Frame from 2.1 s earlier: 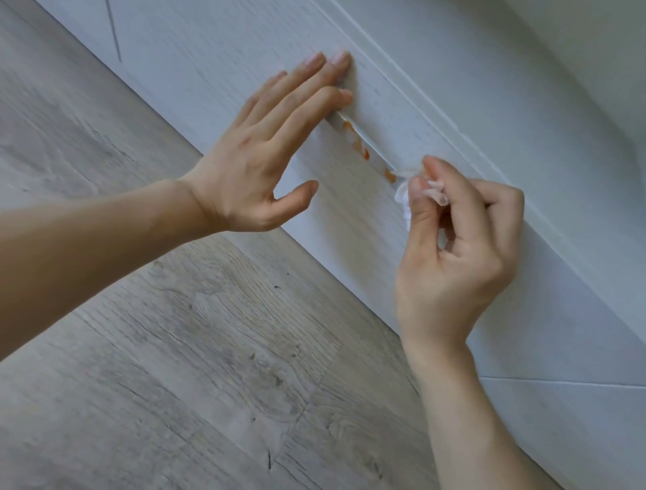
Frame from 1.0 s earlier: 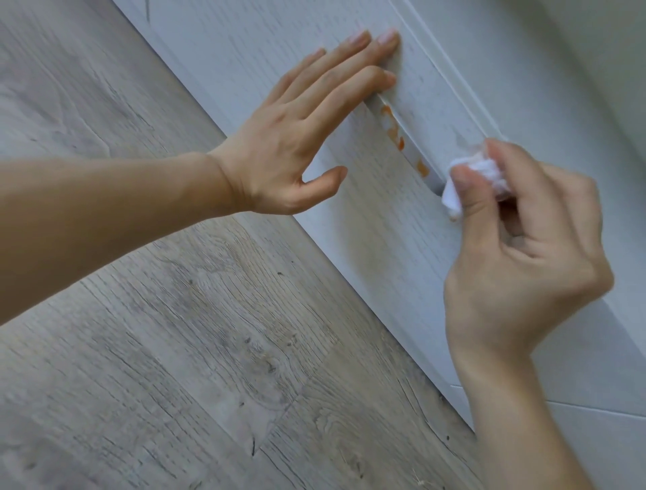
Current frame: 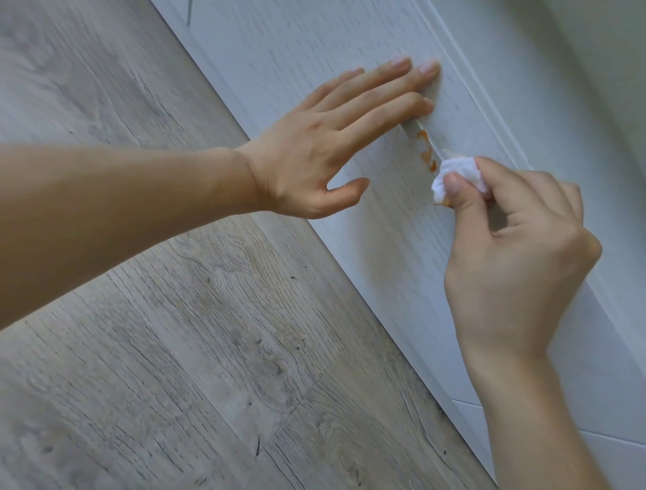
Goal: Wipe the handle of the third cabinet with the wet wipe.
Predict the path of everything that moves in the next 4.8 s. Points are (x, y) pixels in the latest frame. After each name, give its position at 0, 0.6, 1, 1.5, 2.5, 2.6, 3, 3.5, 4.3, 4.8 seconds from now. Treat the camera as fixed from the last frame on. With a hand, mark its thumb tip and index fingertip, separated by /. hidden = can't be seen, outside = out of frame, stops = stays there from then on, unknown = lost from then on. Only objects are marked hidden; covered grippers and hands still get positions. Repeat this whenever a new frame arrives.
crumpled white wet wipe: (458, 177) (447, 156) (444, 153) (423, 135) (491, 105) (449, 92) (417, 99) (420, 104) (491, 215) (455, 79)
left hand: (372, 170)/(416, 88) (367, 160)/(409, 58) (368, 157)/(410, 66) (363, 156)/(410, 65) (355, 133)/(390, 40) (359, 133)/(392, 39) (361, 133)/(393, 42) (361, 141)/(393, 41) (342, 151)/(395, 47) (311, 110)/(381, 7)
right hand: (466, 173)/(455, 171) (445, 157)/(458, 146) (444, 147)/(436, 151) (436, 121)/(425, 122) (490, 98)/(490, 91) (458, 83)/(457, 82) (407, 79)/(416, 104) (403, 86)/(413, 108) (508, 203)/(491, 190) (455, 52)/(448, 37)

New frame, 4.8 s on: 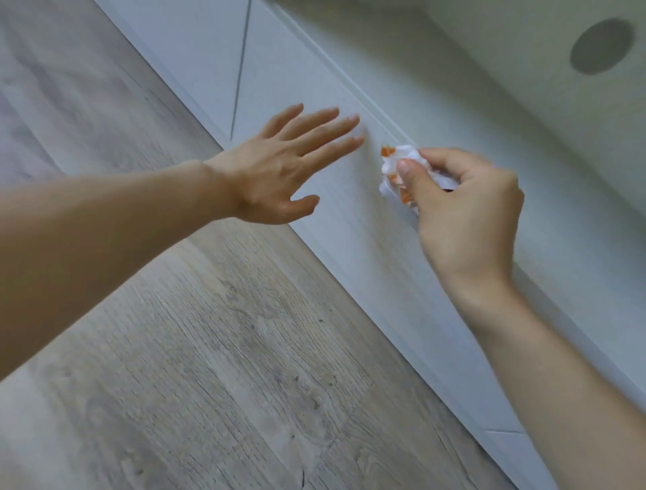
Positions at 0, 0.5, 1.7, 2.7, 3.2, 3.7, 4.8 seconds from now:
crumpled white wet wipe: (407, 172) (425, 18) outside outside outside outside outside
left hand: (321, 195)/(359, 129) (265, 41)/outside outside outside outside outside outside
right hand: (404, 157)/(397, 151) (417, 4)/(410, 11) outside outside outside outside outside

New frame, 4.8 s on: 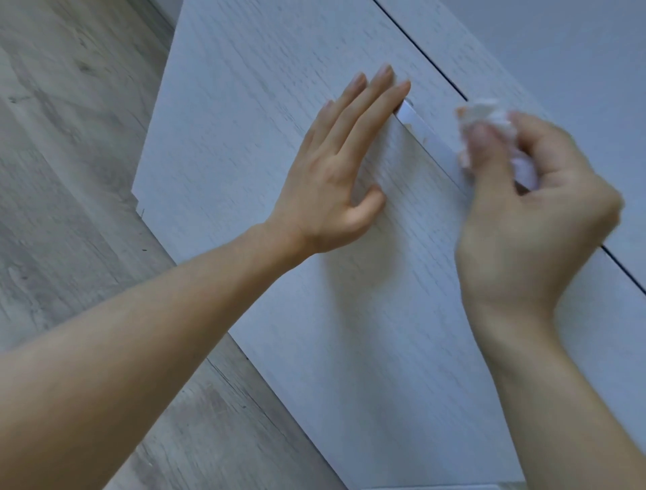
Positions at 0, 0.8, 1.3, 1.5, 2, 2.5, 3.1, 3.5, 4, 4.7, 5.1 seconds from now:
crumpled white wet wipe: (492, 136) (477, 182) (480, 177) (473, 167) (423, 134) (400, 105) (434, 72) (400, 92) (429, 100) (412, 89) (496, 192)
left hand: (368, 187)/(389, 88) (369, 191)/(382, 90) (368, 189)/(384, 90) (364, 187)/(381, 89) (359, 182)/(380, 93) (353, 183)/(377, 102) (340, 191)/(365, 103) (341, 195)/(366, 102) (344, 196)/(366, 102) (353, 189)/(364, 103) (357, 196)/(382, 99)
right hand: (487, 118)/(481, 115) (477, 179)/(484, 163) (494, 182)/(489, 166) (485, 159)/(474, 153) (441, 133)/(434, 133) (417, 105)/(415, 91) (430, 58)/(423, 64) (404, 59)/(398, 88) (417, 78)/(418, 104) (409, 62)/(407, 95) (488, 169)/(490, 181)

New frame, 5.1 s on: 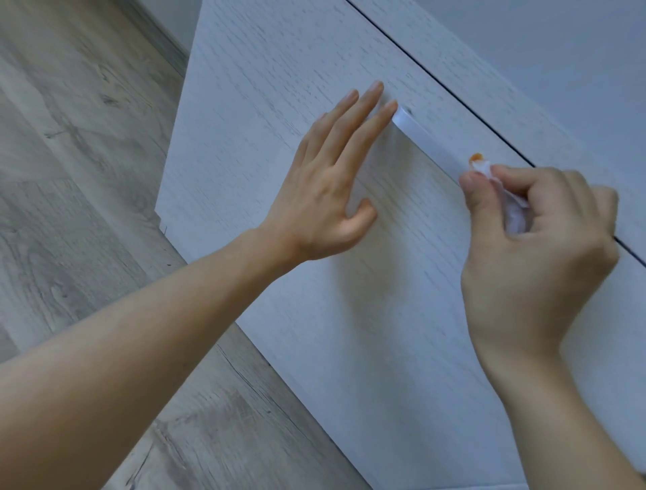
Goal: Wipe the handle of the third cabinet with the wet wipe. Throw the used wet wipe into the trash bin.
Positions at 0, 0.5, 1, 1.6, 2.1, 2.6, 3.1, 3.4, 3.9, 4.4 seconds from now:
crumpled white wet wipe: (497, 188) (508, 199) outside hidden hidden hidden hidden hidden hidden hidden
left hand: (364, 201)/(381, 108) (331, 200)/(362, 106) outside unknown
right hand: (486, 167)/(491, 178) (502, 175)/(493, 184) outside unknown

